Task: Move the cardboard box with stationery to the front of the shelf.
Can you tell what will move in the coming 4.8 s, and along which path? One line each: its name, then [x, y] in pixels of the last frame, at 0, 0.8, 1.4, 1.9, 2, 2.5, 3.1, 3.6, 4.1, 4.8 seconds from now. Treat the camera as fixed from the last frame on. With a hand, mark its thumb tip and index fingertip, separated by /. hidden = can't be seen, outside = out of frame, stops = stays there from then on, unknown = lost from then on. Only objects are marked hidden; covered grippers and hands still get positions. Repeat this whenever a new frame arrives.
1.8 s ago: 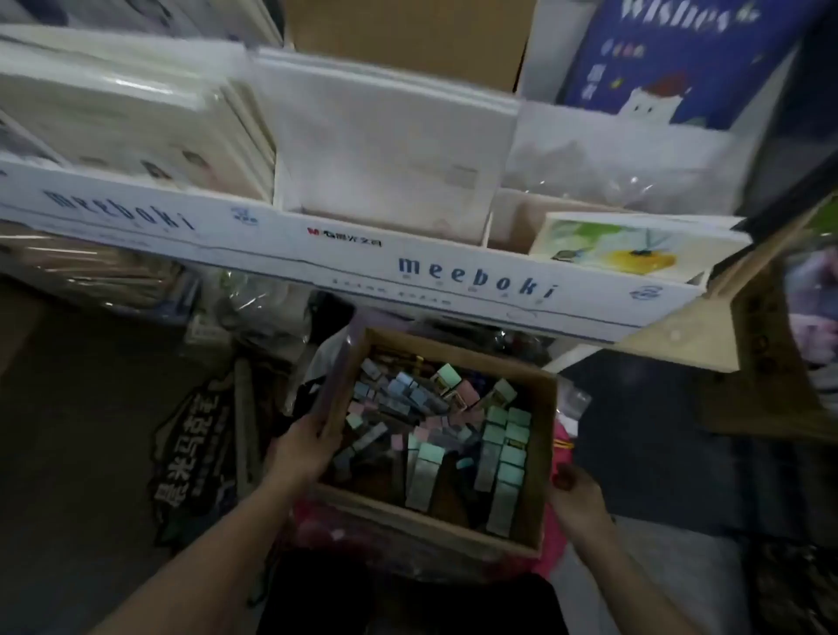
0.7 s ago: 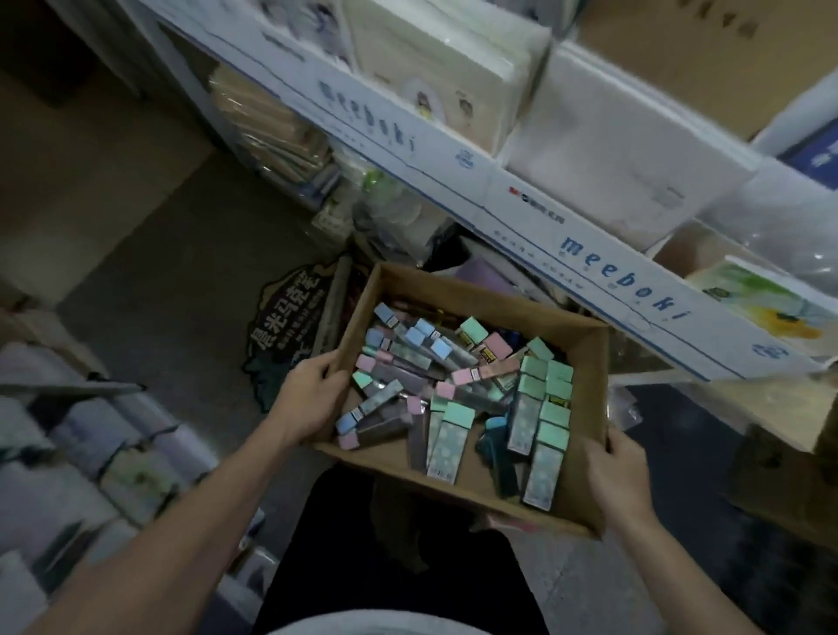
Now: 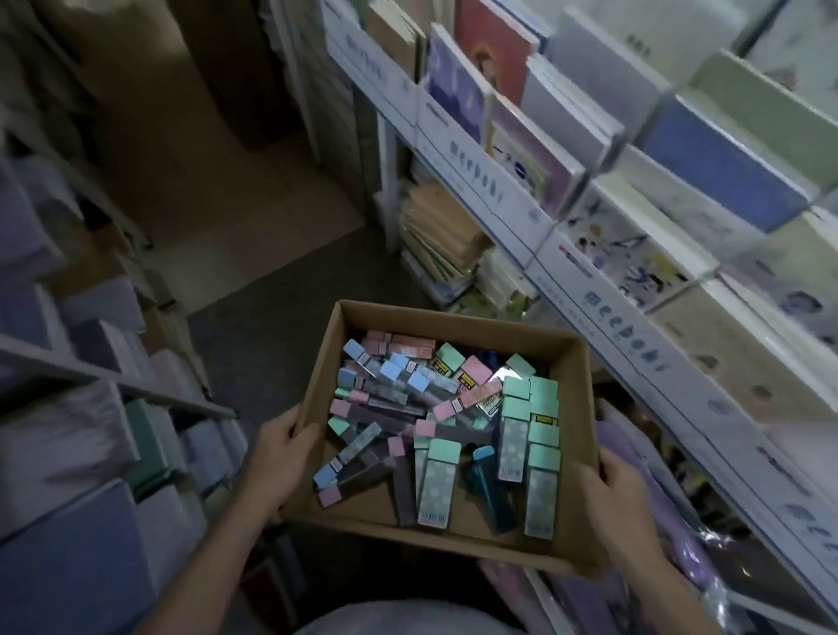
open cardboard box of stationery: [452, 432] [244, 156] outside outside outside outside outside outside outside outside
left hand: [316, 420]/[335, 416] [123, 215]/[140, 211] [4, 28]/[16, 18] outside outside outside outside outside outside outside
right hand: [573, 466]/[556, 452] [359, 139]/[350, 140] outside outside outside outside outside outside outside outside

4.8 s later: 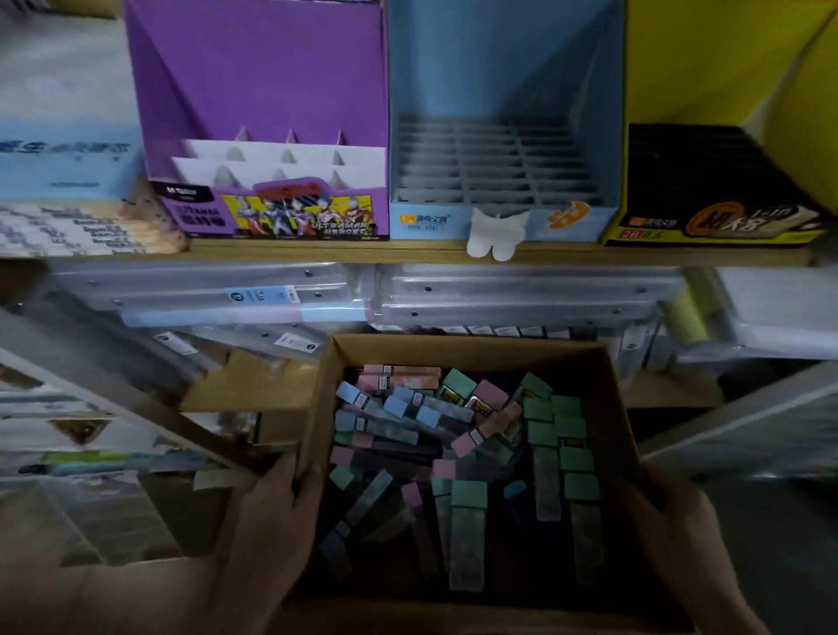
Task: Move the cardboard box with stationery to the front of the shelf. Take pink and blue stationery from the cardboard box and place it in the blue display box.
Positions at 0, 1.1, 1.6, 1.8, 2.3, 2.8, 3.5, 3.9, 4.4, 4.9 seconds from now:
open cardboard box of stationery: [471, 482] [505, 518] stops
pink pencil lead case: [487, 429] [487, 429] [487, 429] [466, 436] [454, 431] [472, 450] [460, 443] [469, 422] [482, 358] [508, 66]
pink pencil lead case: [474, 471] [474, 471] [474, 471] [442, 434] [433, 430] [440, 427] [438, 400] [441, 361] [430, 283] [355, 171]
blue pencil lead case: [452, 429] [452, 429] [452, 429] [452, 429] [441, 416] [447, 412] [452, 375] [466, 332] [416, 263] [334, 150]
left hand: [316, 463]/[319, 480] [377, 437]/[370, 387] [433, 477]/[421, 454] [422, 472]/[421, 458] [429, 466]/[440, 458] [430, 460]/[451, 442] [441, 415]/[444, 410] [468, 395]/[478, 405] [466, 331]/[492, 316] [377, 203]/[399, 212]
right hand: [619, 485]/[605, 485] [554, 458]/[558, 404] [470, 483]/[456, 411] [455, 452]/[458, 410] [430, 445]/[446, 430] [429, 427]/[456, 431] [438, 398]/[439, 404] [454, 358]/[446, 364] [498, 296]/[485, 289] outside

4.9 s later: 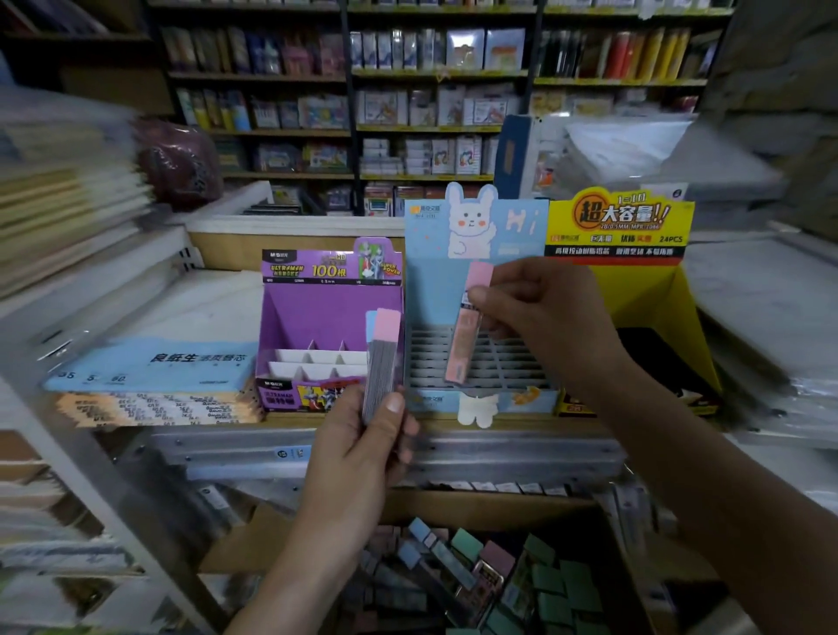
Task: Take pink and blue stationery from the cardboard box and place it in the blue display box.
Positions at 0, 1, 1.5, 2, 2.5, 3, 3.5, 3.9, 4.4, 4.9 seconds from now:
pink pencil lead case: [467, 323] [422, 297] stops
pink pencil lead case: [381, 367] [375, 346] [390, 347] [429, 348] [452, 355] [456, 311] [450, 286] [441, 295] stops
blue pencil lead case: [371, 363] [364, 345] [372, 347] [405, 346] [407, 349] [377, 352] [363, 355] [368, 354] [378, 350] [449, 308]
left hand: [395, 396]/[408, 401] [372, 363]/[398, 374] [385, 365]/[398, 387] [420, 372]/[436, 383] [408, 376]/[435, 386] [380, 382]/[401, 393] [365, 385]/[391, 381] [368, 381]/[397, 376] [366, 371]/[401, 402] [431, 336]/[463, 338]
right hand: [473, 294]/[482, 290] [428, 282]/[436, 281] [439, 280]/[439, 287] [421, 304]/[447, 318] [462, 304]/[452, 300] [468, 281]/[474, 269] [458, 265]/[463, 252] [445, 274]/[450, 261] [460, 277]/[451, 261] [603, 327]/[594, 319]

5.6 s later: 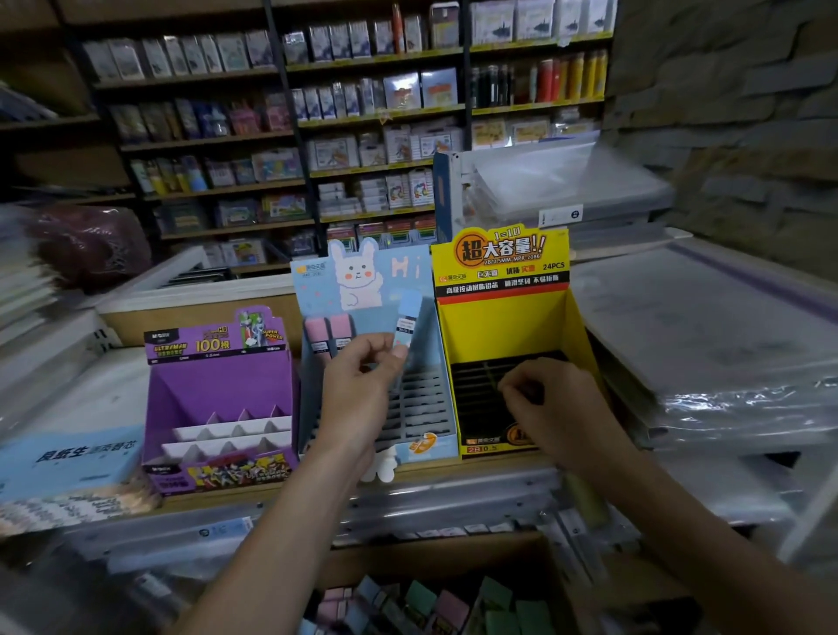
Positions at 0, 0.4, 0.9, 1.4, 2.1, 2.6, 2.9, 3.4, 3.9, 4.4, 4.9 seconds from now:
blue pencil lead case: [403, 335] [411, 330] [422, 337] [422, 339] [414, 344] stops
blue pencil lead case: [389, 611] [389, 611] [389, 611] [389, 611] [389, 611] [389, 611] [385, 612] [373, 620] outside outside [374, 621]
blue pencil lead case: [367, 625] [367, 625] [367, 625] [367, 625] [367, 625] [367, 625] outside outside outside outside [363, 630]
left hand: [400, 347]/[404, 345] [409, 335]/[411, 333] [423, 350]/[419, 351] [421, 356]/[411, 351] [355, 475]/[352, 470] outside/[334, 627] outside outside outside outside outside
right hand: [504, 389]/[498, 393] [508, 391]/[500, 397] [509, 390]/[500, 398] [507, 389]/[495, 393] [438, 477]/[430, 481] [407, 629]/outside outside outside/[356, 612] outside outside [369, 633]/[357, 621]

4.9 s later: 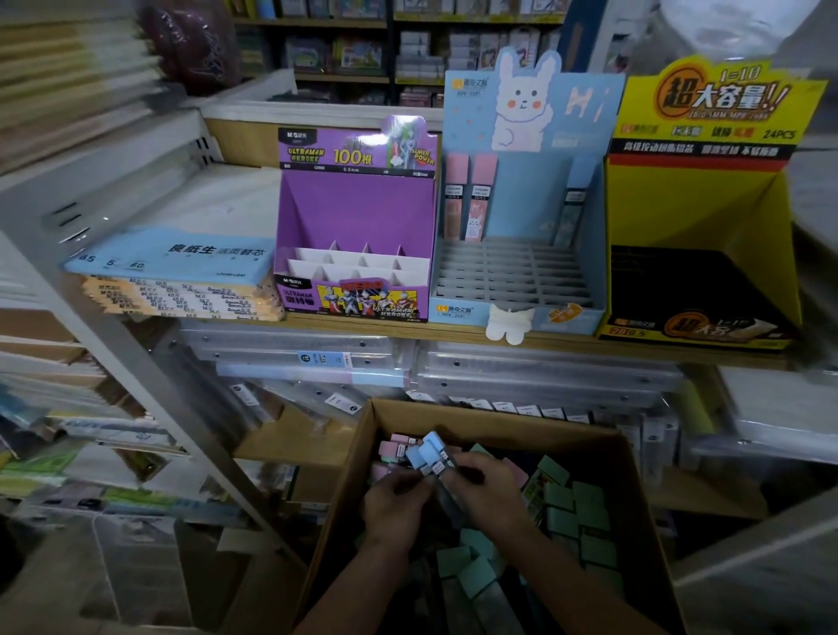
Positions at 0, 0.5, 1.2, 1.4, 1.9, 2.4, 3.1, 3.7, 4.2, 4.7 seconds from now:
blue pencil lead case: [445, 466] [457, 446] [524, 407] [552, 389] [614, 247] [587, 156] [567, 189] [570, 179] stops
blue pencil lead case: [436, 470] [446, 456] [471, 412] [483, 387] [485, 309] [484, 276] [486, 276] [499, 274] [532, 260] [614, 173]
blue pencil lead case: [424, 470] [431, 442] [465, 401] [470, 378] [474, 296] [473, 257] [477, 255] [487, 249] [527, 234] [506, 227]
left hand: [433, 481]/[430, 480] [436, 436]/[446, 438] [482, 387]/[495, 400] [492, 365]/[499, 365] [493, 275]/[504, 291] [488, 237]/[501, 245] [490, 251]/[510, 252] [508, 239]/[518, 252] [551, 218]/[558, 231] [498, 188]/[530, 193]
right hand: [445, 473]/[437, 461] [445, 449]/[450, 440] [515, 404]/[508, 390] [552, 378]/[531, 377] [609, 212]/[616, 209] [595, 144]/[610, 102] [567, 172]/[566, 144] [568, 167]/[564, 134] [555, 199]/[562, 194] [651, 127]/[664, 109]

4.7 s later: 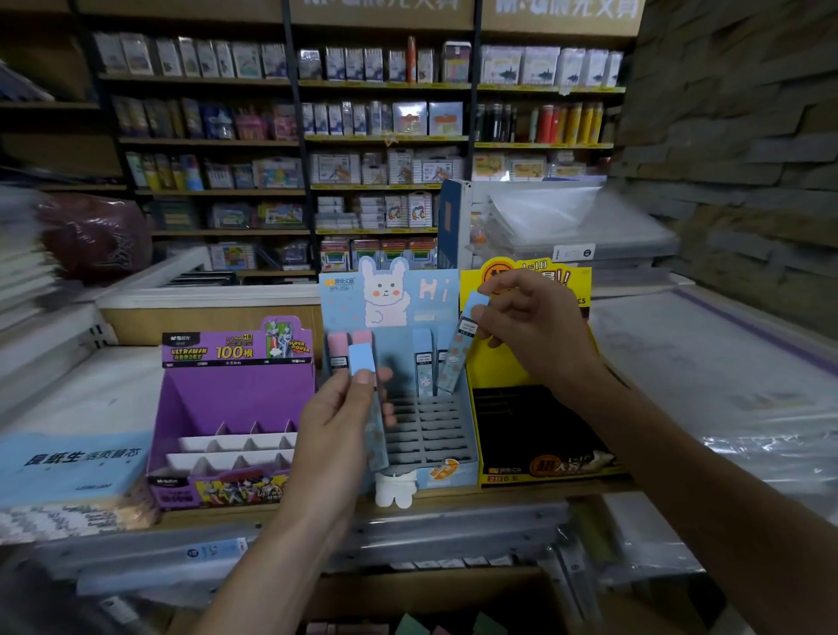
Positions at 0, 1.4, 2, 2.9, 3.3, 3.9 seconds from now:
blue pencil lead case: [462, 342] [448, 366] stops
blue pencil lead case: [369, 407] [410, 360] [426, 367] stops
left hand: [363, 370]/[392, 370] [401, 348]/[406, 355] [420, 358]/[420, 348] [406, 378]/[404, 366] [365, 556]/[375, 544] outside
right hand: [476, 311]/[482, 298] [475, 346]/[470, 334] [524, 416]/[520, 422] [529, 410]/[522, 406] [456, 552]/[449, 561] outside

